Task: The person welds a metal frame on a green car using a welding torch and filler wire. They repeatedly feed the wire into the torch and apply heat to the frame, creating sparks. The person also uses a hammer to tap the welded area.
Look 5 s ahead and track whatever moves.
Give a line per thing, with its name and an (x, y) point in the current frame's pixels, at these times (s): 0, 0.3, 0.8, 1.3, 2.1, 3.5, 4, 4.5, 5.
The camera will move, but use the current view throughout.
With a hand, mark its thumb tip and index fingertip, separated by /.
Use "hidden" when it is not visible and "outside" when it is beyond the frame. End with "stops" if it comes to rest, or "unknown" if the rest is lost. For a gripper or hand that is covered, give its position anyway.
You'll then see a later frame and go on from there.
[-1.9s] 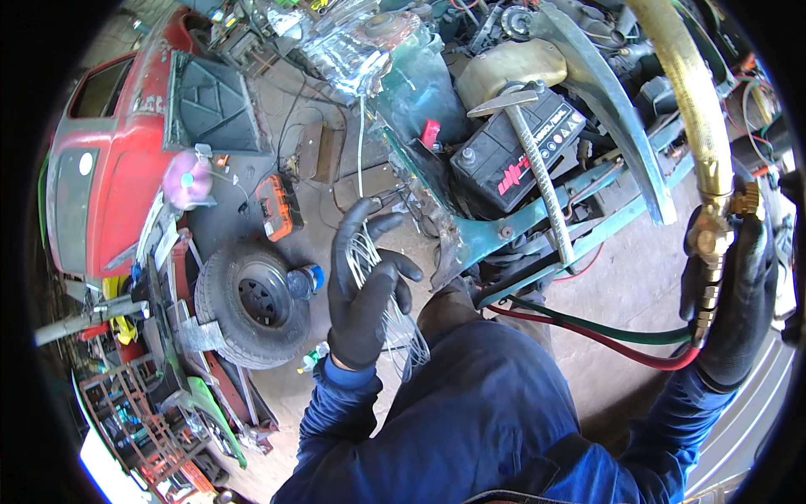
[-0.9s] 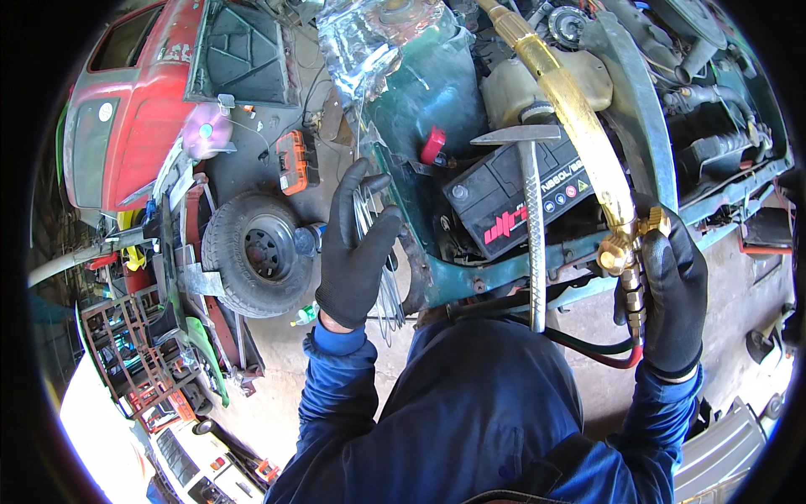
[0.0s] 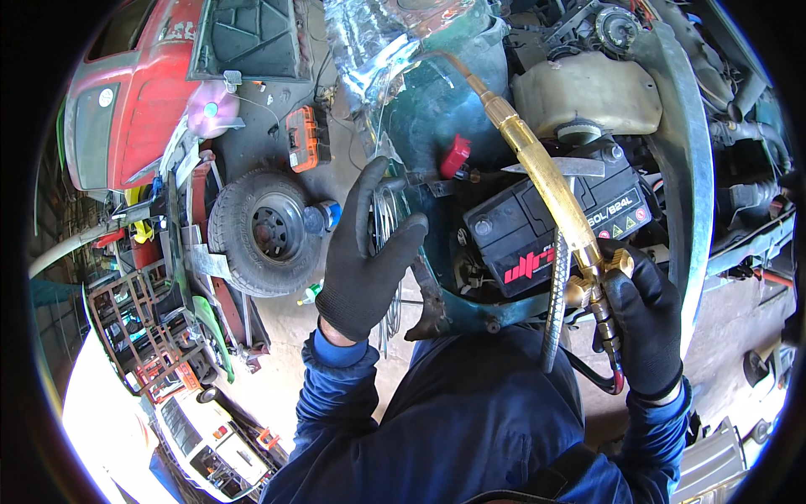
right hand: (614, 276)/(598, 257) (607, 275)/(591, 253) (599, 273)/(585, 249) (597, 274)/(586, 250) stops

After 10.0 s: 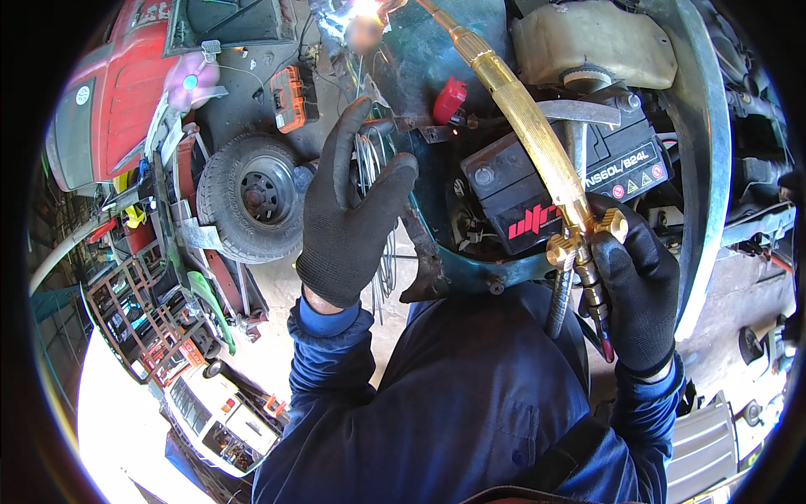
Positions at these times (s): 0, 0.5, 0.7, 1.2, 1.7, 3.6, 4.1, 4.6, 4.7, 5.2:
left hand: (407, 162)/(368, 106) (407, 164)/(366, 106) (408, 164)/(367, 105) (388, 195)/(361, 126) (415, 159)/(377, 96) (413, 153)/(377, 96) (413, 148)/(376, 92) stops
right hand: (601, 244)/(589, 209) (600, 243)/(588, 208) (600, 244)/(588, 209) (619, 265)/(606, 225) (627, 246)/(610, 216) (616, 238)/(603, 211) stops

